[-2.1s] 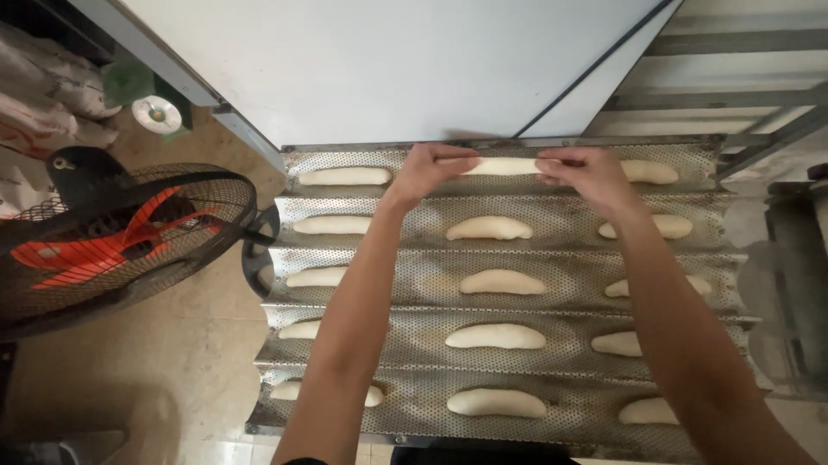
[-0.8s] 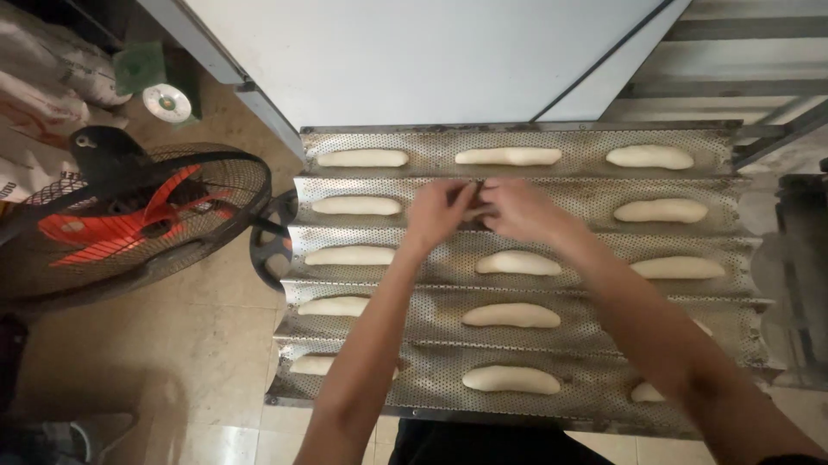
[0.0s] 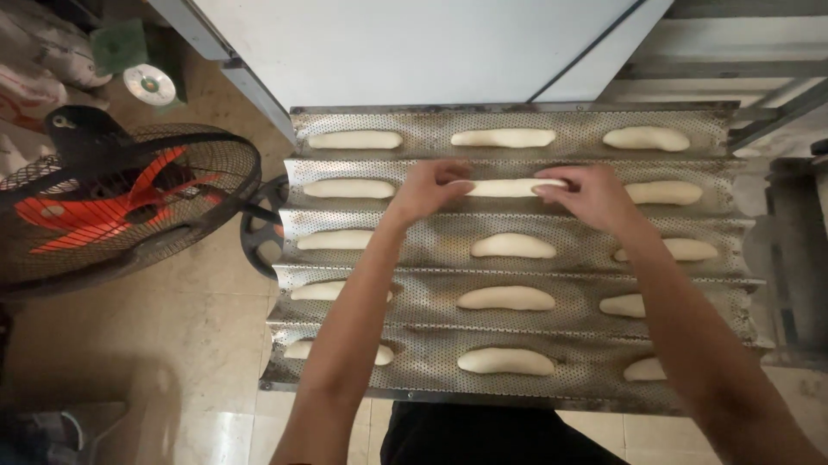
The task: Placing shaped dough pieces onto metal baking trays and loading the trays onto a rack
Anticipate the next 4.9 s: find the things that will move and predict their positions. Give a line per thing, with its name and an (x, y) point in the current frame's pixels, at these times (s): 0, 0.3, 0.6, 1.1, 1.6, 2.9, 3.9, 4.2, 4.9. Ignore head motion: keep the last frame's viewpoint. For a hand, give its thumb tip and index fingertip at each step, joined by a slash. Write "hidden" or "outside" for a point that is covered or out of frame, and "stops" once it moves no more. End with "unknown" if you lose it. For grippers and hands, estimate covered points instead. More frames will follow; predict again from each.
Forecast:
shaped dough piece: (506, 362) (506, 362) (506, 362) (506, 362) (506, 362) (506, 362) (506, 362) (485, 361) (511, 370)
left hand: (474, 187)/(469, 169) (463, 192)/(449, 180) (468, 204)/(463, 200) (515, 245)/(506, 237) (470, 242)/(469, 230) (516, 303)/(504, 293) (471, 306)/(448, 295) (474, 341)/(471, 340) (490, 375)/(493, 350)
right hand: (536, 200)/(534, 182) (545, 198)/(544, 182) (501, 244)/(494, 230) (517, 264)/(519, 237) (532, 258)/(532, 237) (523, 317)/(521, 285) (544, 321)/(545, 304) (472, 377)/(474, 361) (526, 382)/(521, 345)

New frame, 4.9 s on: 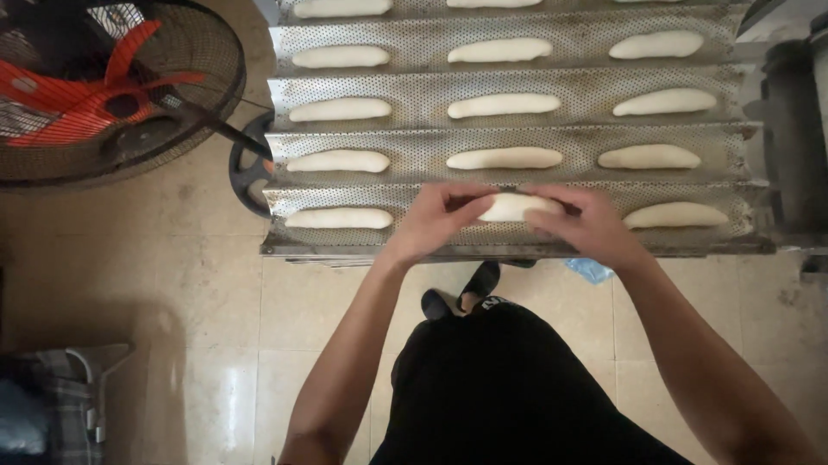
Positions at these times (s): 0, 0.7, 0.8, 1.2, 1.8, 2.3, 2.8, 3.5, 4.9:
shaped dough piece: (514, 207) (501, 215) (501, 218) (509, 209) stops
left hand: (494, 200)/(495, 188) (458, 215)/(449, 208) (459, 204)/(450, 198) (578, 61)/(572, 59) outside outside (598, 8)/outside outside (618, 49)/(600, 46)
right hand: (528, 222)/(522, 191) (546, 221)/(545, 202) (563, 208)/(558, 189) (655, 24)/(655, 14) (663, 0)/outside outside outside (638, 52)/(631, 48) (717, 44)/(716, 29)

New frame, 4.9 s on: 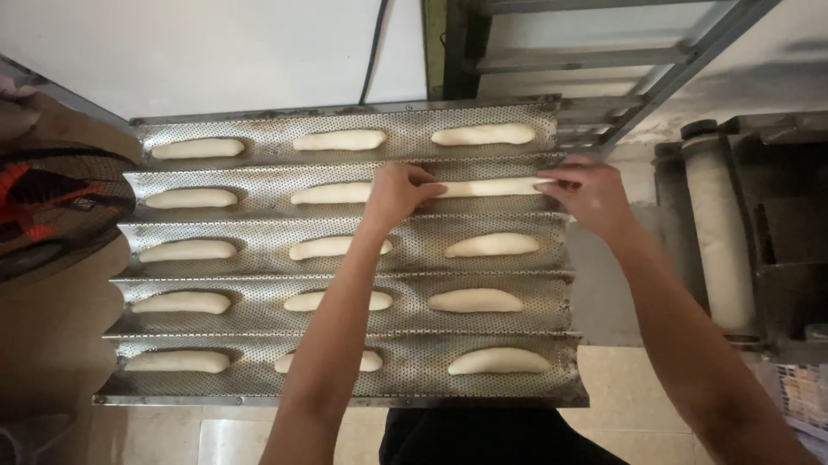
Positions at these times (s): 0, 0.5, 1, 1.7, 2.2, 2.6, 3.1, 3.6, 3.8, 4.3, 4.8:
shaped dough piece: (476, 301) (476, 301) (476, 301) (476, 301) (476, 301) (461, 303) (486, 288) (493, 294) stops
shaped dough piece: (498, 362) (498, 362) (498, 362) (498, 362) (498, 362) (498, 362) (498, 362) (498, 362) (498, 362) (473, 361) (501, 354)
left hand: (448, 192)/(438, 183) (444, 190)/(440, 178) (485, 226)/(489, 238) (472, 245)/(465, 233) (449, 247)/(435, 236) (450, 285)/(451, 287) (474, 300)/(475, 278) (454, 299)/(447, 289) (454, 299)/(449, 290) (463, 349)/(461, 349) (510, 376)/(497, 347)
right hand: (538, 189)/(538, 174) (538, 189)/(534, 175) (482, 254)/(481, 244) (529, 252)/(524, 231) (517, 263)/(518, 243) (448, 320)/(453, 306) (510, 305)/(506, 276) (535, 300)/(535, 283) (540, 303)/(538, 286) (470, 380)/(474, 367) (519, 375)/(515, 345)

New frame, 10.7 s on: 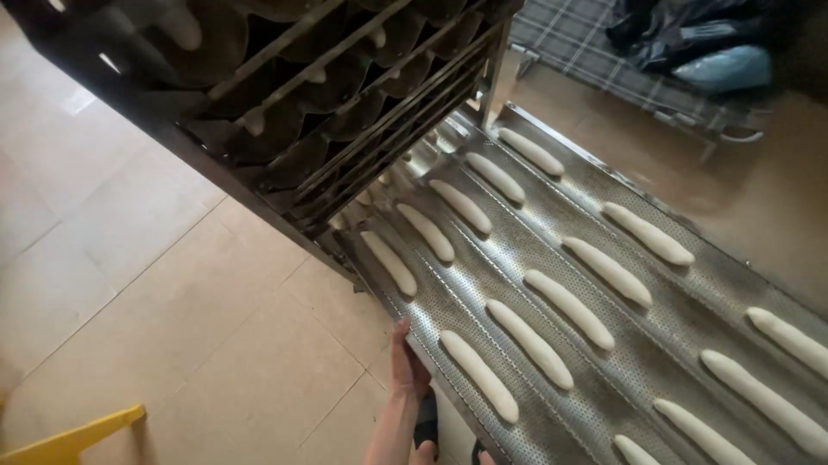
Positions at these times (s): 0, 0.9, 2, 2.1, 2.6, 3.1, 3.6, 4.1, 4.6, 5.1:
perforated metal baking tray: (582, 316) (394, 170) hidden hidden hidden hidden hidden hidden hidden hidden
shaped dough piece: (792, 340) (462, 121) hidden hidden hidden hidden hidden hidden hidden hidden
shaped dough piece: (766, 400) (435, 147) hidden hidden hidden hidden hidden hidden hidden hidden
shaped dough piece: (705, 435) (405, 177) hidden hidden hidden hidden hidden hidden hidden hidden
shaped dough piece: (637, 452) (375, 204) hidden hidden hidden hidden hidden hidden hidden hidden
left hand: (407, 322)/(413, 321) (328, 365)/(354, 346) (489, 301)/(505, 304) (599, 318)/(613, 324) outside outside outside outside outside outside
right hand: (773, 448)/(768, 435) (449, 175)/(442, 179) (654, 328)/(632, 333) (817, 433)/(789, 448) outside outside outside outside outside outside

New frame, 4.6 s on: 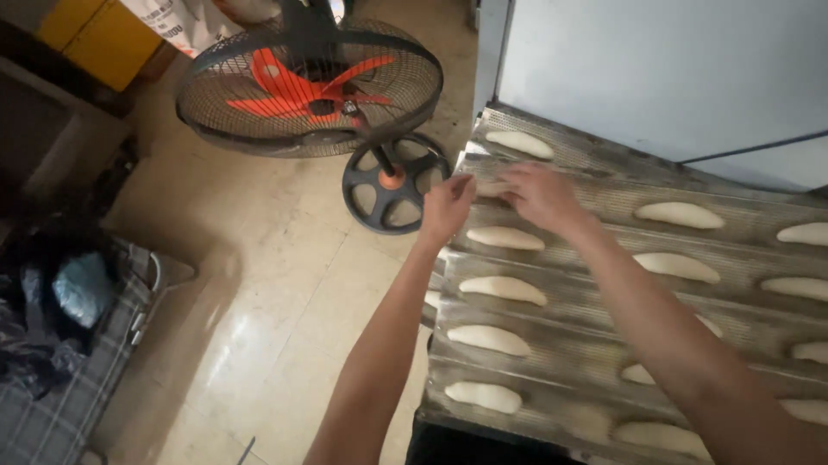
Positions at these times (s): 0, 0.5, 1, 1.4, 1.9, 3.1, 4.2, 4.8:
shaped dough piece: (492, 189) (520, 189) (523, 184) (526, 192) (518, 190) stops
left hand: (474, 185)/(470, 177) (527, 189)/(518, 184) (509, 181)/(504, 172) (490, 188)/(483, 179) (473, 191)/(469, 184) (474, 231)/(472, 220) (509, 285)/(502, 263) (471, 277)/(456, 265)
right hand: (506, 198)/(504, 184) (528, 205)/(529, 183) (551, 193)/(552, 180) (560, 202)/(560, 186) (498, 234)/(498, 225) (546, 249)/(548, 235) (519, 299)/(518, 272) (539, 300)/(542, 286)

